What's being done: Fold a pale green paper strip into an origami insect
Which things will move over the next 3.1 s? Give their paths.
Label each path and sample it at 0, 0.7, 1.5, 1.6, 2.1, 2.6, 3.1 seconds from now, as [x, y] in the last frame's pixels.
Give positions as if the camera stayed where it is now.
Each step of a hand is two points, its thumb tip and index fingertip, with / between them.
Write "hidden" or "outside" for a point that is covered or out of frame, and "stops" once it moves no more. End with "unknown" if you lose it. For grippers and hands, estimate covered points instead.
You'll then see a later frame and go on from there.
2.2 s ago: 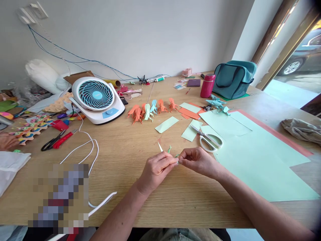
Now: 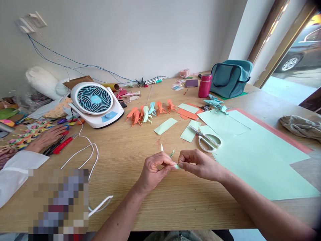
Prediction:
pale green folded paper insect: [175, 164] [174, 162] [174, 162] stops
left hand: [176, 167]/[176, 168] [175, 164]/[173, 167] [175, 164]/[177, 166] [174, 163]/[176, 166] [174, 162]/[175, 164] [174, 160]/[174, 162] [177, 164]/[177, 163]
right hand: [179, 165]/[182, 169] [178, 164]/[180, 168] [179, 163]/[180, 167] [179, 162]/[180, 167] [179, 159]/[180, 165] [180, 158]/[178, 162] [182, 160]/[179, 164]

